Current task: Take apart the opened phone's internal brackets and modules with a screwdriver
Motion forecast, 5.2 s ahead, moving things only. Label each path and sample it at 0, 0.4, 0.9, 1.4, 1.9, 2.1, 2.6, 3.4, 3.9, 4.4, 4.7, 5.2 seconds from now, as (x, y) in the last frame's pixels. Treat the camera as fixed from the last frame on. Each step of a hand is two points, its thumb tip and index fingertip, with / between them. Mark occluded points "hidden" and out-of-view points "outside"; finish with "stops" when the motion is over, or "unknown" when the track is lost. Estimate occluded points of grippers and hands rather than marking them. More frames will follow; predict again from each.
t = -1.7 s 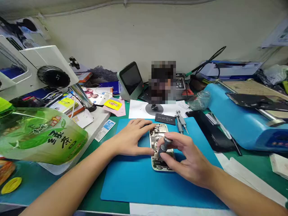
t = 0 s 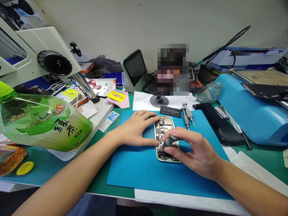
gray precision screwdriver: (167, 143) (169, 142) (170, 145) (170, 145) (169, 145) (169, 145) (169, 145) (168, 143) (169, 140) (170, 139) stops
left hand: (161, 146)/(164, 119) (162, 146)/(164, 119) (161, 146)/(165, 118) (162, 147)/(165, 119) (162, 147)/(164, 118) (162, 147)/(164, 119) (161, 147)/(164, 119) (161, 147)/(164, 119) (161, 147)/(164, 119) (161, 146)/(165, 118) (161, 133)/(164, 119) (158, 129)/(163, 120)
right hand: (168, 150)/(169, 135) (170, 149)/(170, 136) (170, 152)/(172, 140) (169, 150)/(172, 138) (171, 149)/(171, 137) (169, 150)/(171, 140) (172, 149)/(172, 139) (171, 148)/(169, 135) (170, 145)/(171, 132) (170, 145)/(171, 130) (170, 144)/(171, 127) (172, 143)/(175, 124)

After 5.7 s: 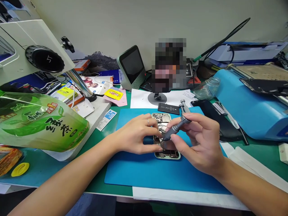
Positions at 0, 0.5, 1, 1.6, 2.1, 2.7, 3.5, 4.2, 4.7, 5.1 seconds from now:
gray precision screwdriver: (174, 130) (176, 129) (179, 127) (178, 127) (169, 132) stops
left hand: (165, 150)/(162, 140) (165, 142)/(160, 143) (146, 121)/(146, 122) (147, 121)/(147, 123) (149, 127)/(151, 125) (149, 128)/(149, 127) (149, 126)/(149, 127) (150, 127)/(149, 129) (150, 129)/(150, 130) (152, 132)/(151, 132)
right hand: (172, 135)/(183, 116) (175, 135)/(189, 115) (177, 133)/(195, 111) (176, 131)/(187, 112) (168, 138)/(169, 119) (168, 138)/(169, 120) (169, 138)/(171, 120) (167, 138)/(170, 121) (168, 138)/(170, 121) (169, 138)/(172, 121)

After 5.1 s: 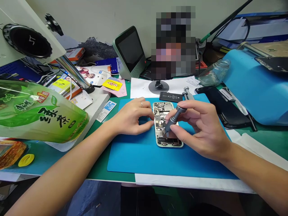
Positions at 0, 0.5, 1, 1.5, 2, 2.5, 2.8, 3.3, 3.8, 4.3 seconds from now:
gray precision screwdriver: (173, 120) (177, 120) (172, 122) (172, 122) (172, 122) (174, 122) (194, 110) (179, 137) (177, 141) (177, 140)
left hand: (154, 121)/(154, 122) (162, 139)/(160, 135) (158, 133)/(159, 132) (158, 134)/(158, 133) (158, 134)/(158, 134) (159, 134)/(159, 134) (161, 131)/(161, 132) (156, 118)/(159, 120) stops
right hand: (173, 126)/(177, 106) (175, 126)/(183, 105) (173, 126)/(175, 108) (173, 126)/(173, 108) (172, 126)/(173, 107) (173, 128)/(176, 106) (188, 117)/(190, 98) (168, 138)/(171, 142) (171, 139)/(171, 144) (172, 140)/(169, 144)

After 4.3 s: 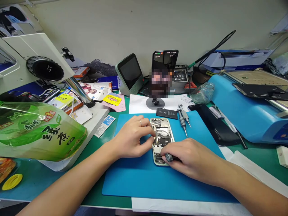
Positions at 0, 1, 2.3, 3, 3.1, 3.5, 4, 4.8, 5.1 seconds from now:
gray precision screwdriver: (172, 158) (176, 157) (175, 157) (176, 155) (176, 155) (175, 154) (180, 142) stops
left hand: (153, 136)/(155, 138) (153, 138)/(155, 140) (161, 153)/(157, 154) (162, 150)/(156, 150) (161, 150)/(155, 150) (161, 149)/(157, 150) (151, 132)/(150, 134) (147, 130)/(144, 132) (147, 130)/(144, 131)
right hand: (168, 158)/(166, 162) (168, 155)/(158, 157) (165, 156)/(164, 164) (165, 155)/(171, 166) (165, 154)/(169, 164) (165, 154)/(165, 161) (169, 142)/(161, 141) (169, 138)/(162, 137) (169, 138)/(161, 137)

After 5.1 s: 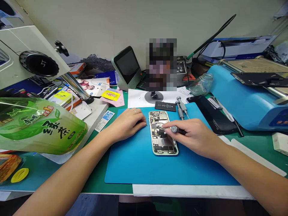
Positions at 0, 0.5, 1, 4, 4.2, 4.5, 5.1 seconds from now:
gray precision screwdriver: (178, 130) (178, 130) (178, 131) hidden hidden (234, 157) (223, 153)
left hand: (146, 123)/(144, 124) (146, 121)/(144, 123) (145, 119)/(144, 122) (141, 125)/(148, 121) (143, 123)/(147, 119) (145, 118)/(148, 114) (145, 119)/(147, 118)

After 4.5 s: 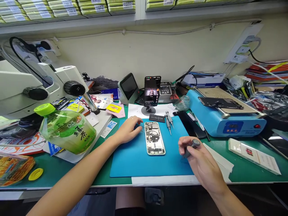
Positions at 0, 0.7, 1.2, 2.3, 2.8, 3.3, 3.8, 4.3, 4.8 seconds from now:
gray precision screwdriver: (191, 148) (189, 148) (189, 146) (185, 145) (185, 145) (185, 145) (184, 145) (184, 145) (166, 125)
left hand: (141, 126)/(143, 124) (141, 127)/(143, 126) (144, 130)/(145, 122) (141, 131)/(148, 128) (143, 145)/(153, 148) (144, 146)/(151, 147) (146, 146)/(150, 147) (142, 142)/(148, 137) (146, 137)/(149, 123)
right hand: (187, 141)/(182, 142) (178, 149)/(176, 141) (179, 147)/(181, 138) (178, 147)/(188, 130) (178, 147)/(187, 130) (177, 148)/(187, 130) (178, 148)/(187, 130) (177, 149)/(188, 129) (164, 131)/(163, 115)

